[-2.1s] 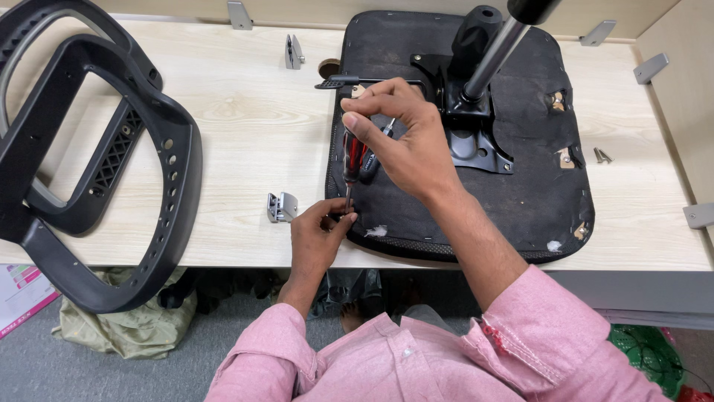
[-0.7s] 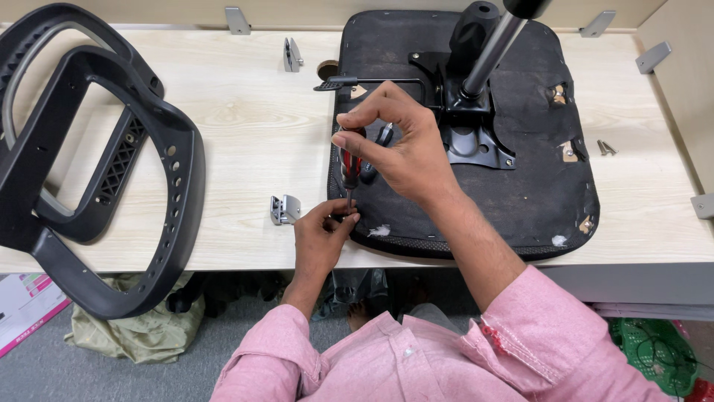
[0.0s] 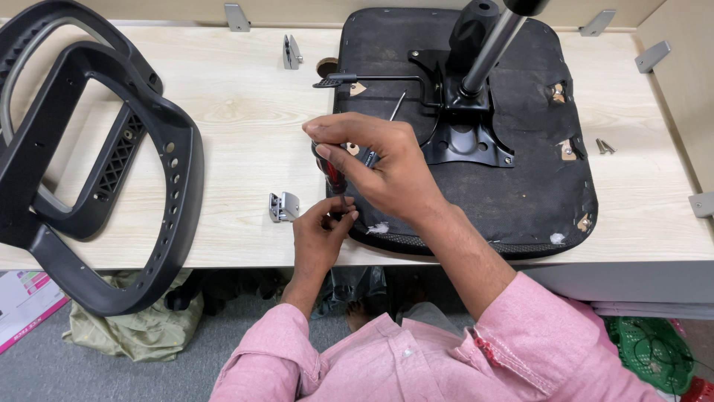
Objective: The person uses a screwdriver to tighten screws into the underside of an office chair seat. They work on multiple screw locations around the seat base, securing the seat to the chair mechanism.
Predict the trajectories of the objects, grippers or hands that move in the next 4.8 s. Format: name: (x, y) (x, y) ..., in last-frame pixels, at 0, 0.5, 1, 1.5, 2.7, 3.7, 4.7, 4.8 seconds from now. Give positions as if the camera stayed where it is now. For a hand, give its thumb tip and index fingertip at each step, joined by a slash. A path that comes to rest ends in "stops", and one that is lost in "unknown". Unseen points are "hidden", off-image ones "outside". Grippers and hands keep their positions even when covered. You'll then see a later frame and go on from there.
red and black screwdriver: (335, 175) (342, 175) (343, 178) (347, 176) (340, 177) (349, 173) (349, 167) (347, 167)
right hand: (321, 153)/(315, 141) (327, 153)/(328, 140) (325, 154)/(327, 146) (335, 150)/(332, 138) (325, 153)/(327, 144) (343, 148)/(353, 146) (349, 146)/(337, 131) (341, 145)/(335, 131)

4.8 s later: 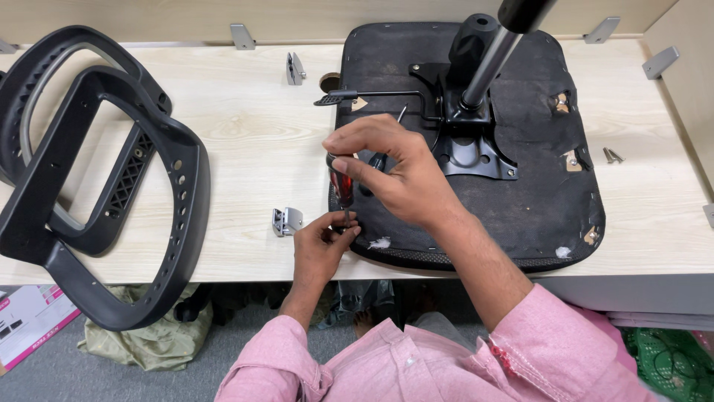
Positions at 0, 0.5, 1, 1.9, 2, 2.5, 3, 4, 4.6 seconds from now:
right hand: (337, 164)/(331, 150) (322, 174)/(329, 164) (327, 165)/(336, 156) (333, 168)/(335, 156) (335, 166)/(333, 154) (335, 169)/(328, 153) (338, 168)/(329, 153) (329, 178)/(314, 156) (326, 176)/(323, 160)

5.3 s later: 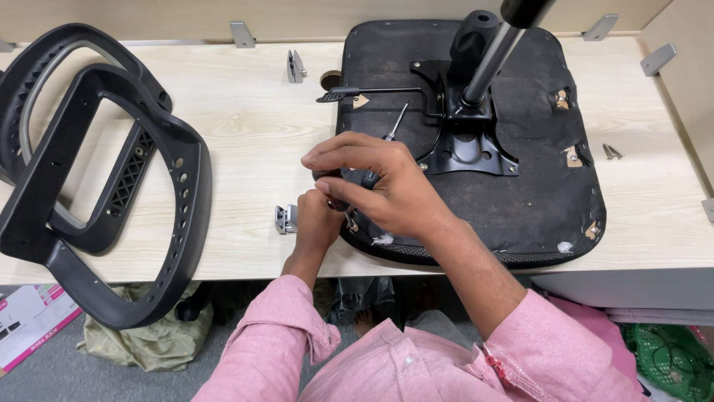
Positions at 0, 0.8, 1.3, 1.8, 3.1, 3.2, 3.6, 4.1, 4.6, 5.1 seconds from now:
red and black screwdriver: (336, 199) (340, 199) (342, 198) (345, 195) (348, 188) (351, 192) (347, 186) (343, 187) stops
left hand: (354, 198)/(344, 201) (356, 197)/(348, 203) (348, 194)/(347, 187) (350, 196)/(348, 196) (356, 226)/(349, 215) stops
right hand: (323, 185)/(309, 168) (325, 183)/(316, 161) (334, 184)/(326, 160) (337, 178)/(336, 152) (345, 171)/(349, 160) (339, 172)/(349, 163) (345, 168)/(339, 157) (340, 168)/(330, 156) (336, 169)/(327, 155) (339, 170)/(332, 160)

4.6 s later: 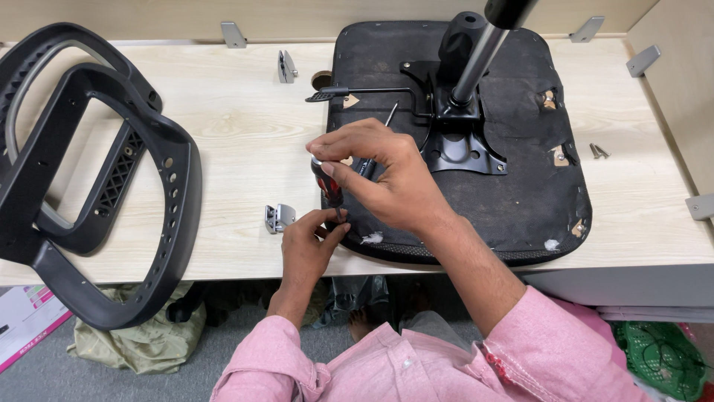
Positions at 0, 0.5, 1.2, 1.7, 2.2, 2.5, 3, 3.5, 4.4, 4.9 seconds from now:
right hand: (328, 170)/(318, 156) (330, 171)/(324, 161) (323, 179)/(319, 167) (324, 181)/(323, 167) (313, 185)/(308, 172) (312, 182)/(299, 162) (310, 184)/(298, 162) (321, 173)/(306, 158) (320, 172)/(298, 148) (317, 171)/(303, 151)

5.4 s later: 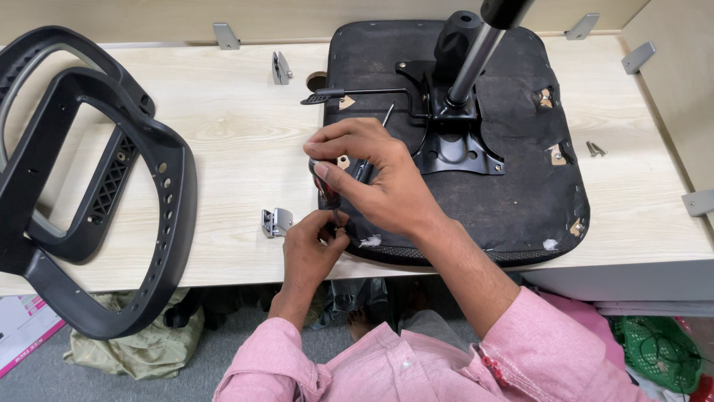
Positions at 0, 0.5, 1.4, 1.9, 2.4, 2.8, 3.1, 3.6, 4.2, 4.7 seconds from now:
right hand: (320, 171)/(310, 154) (312, 183)/(310, 175) (309, 180)/(308, 168) (319, 184)/(308, 171) (315, 179)/(306, 165) (309, 188)/(302, 176) (307, 175)/(317, 170) (325, 184)/(317, 158) (327, 182)/(316, 155) (334, 182)/(323, 156)

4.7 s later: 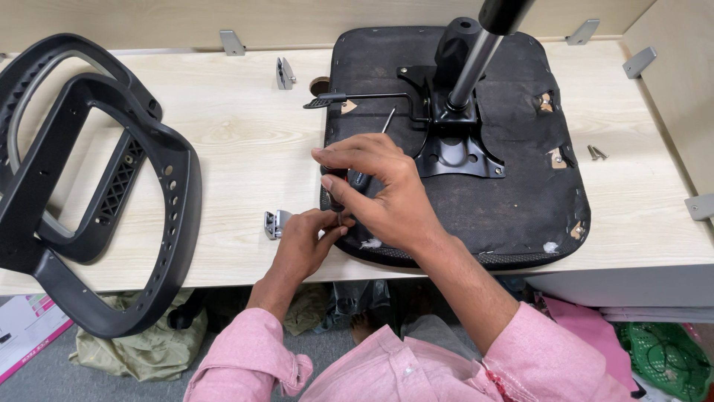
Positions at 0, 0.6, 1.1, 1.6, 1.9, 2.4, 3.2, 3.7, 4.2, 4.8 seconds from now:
right hand: (330, 182)/(319, 156) (328, 179)/(319, 148) (319, 184)/(313, 149) (321, 175)/(314, 147) (321, 173)/(317, 155) (331, 163)/(327, 153) (322, 170)/(327, 163) (327, 170)/(324, 162) stops

